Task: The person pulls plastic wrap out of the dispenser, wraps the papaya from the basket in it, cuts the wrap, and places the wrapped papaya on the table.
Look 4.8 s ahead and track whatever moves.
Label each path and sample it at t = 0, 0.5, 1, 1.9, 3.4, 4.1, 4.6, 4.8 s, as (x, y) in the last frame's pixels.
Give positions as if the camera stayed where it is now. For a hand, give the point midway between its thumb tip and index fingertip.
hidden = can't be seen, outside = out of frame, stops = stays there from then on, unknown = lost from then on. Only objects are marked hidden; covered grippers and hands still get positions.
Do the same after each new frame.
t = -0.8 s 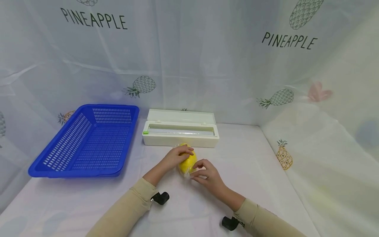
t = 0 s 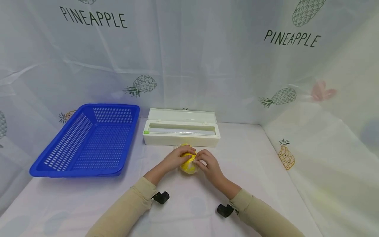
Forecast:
left hand: (194, 157) (196, 163) (194, 161) (192, 165) (192, 156) (182, 155) (185, 154) (181, 151)
right hand: (195, 165) (195, 162) (195, 161) (196, 160) (194, 165) (196, 151) (192, 153) (189, 154)

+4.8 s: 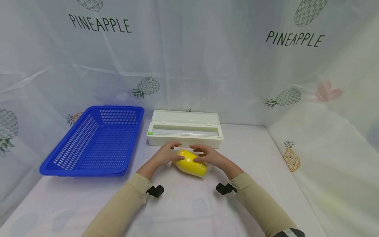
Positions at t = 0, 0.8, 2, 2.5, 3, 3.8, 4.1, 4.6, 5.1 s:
right hand: (192, 155) (193, 153) (189, 154) (191, 168) (192, 169) (190, 180) (193, 181) (195, 187) (194, 189)

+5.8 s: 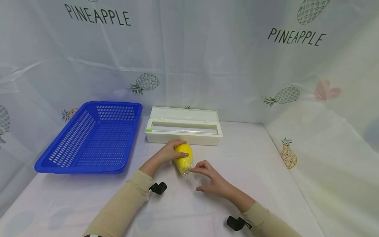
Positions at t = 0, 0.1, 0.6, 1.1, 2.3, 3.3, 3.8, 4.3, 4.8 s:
left hand: (188, 150) (188, 149) (189, 149) (188, 148) (191, 154) (190, 154) (189, 151) (183, 149) (180, 153)
right hand: (193, 183) (192, 181) (192, 177) (190, 166) (190, 160) (189, 157) (191, 163) (191, 155) (189, 153)

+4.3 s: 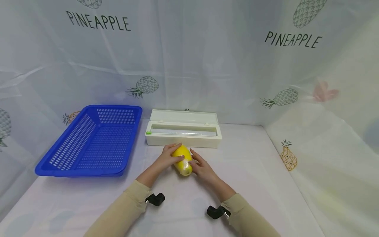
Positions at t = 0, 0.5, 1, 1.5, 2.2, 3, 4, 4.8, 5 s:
yellow papaya in clear plastic wrap: (182, 160) (182, 161) (179, 164) (178, 166) (179, 166) (179, 166) (179, 164) (180, 160) (180, 160)
left hand: (183, 151) (179, 155) (174, 161) (166, 161) (165, 161) (166, 161) (167, 158) (182, 162) (182, 161)
right hand: (190, 157) (189, 155) (185, 160) (185, 162) (189, 165) (184, 167) (192, 161) (188, 160) (189, 159)

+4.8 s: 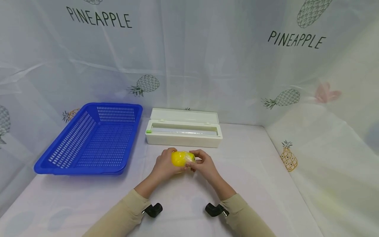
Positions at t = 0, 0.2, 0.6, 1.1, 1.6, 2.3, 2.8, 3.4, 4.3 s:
yellow papaya in clear plastic wrap: (180, 160) (181, 160) (183, 162) (181, 165) (180, 162) (182, 155) (185, 152) stops
left hand: (182, 161) (182, 161) (183, 164) (168, 156) (167, 160) (172, 154) (175, 150) stops
right hand: (188, 159) (189, 159) (194, 161) (195, 167) (193, 163) (195, 155) (196, 151) (195, 151) (193, 153)

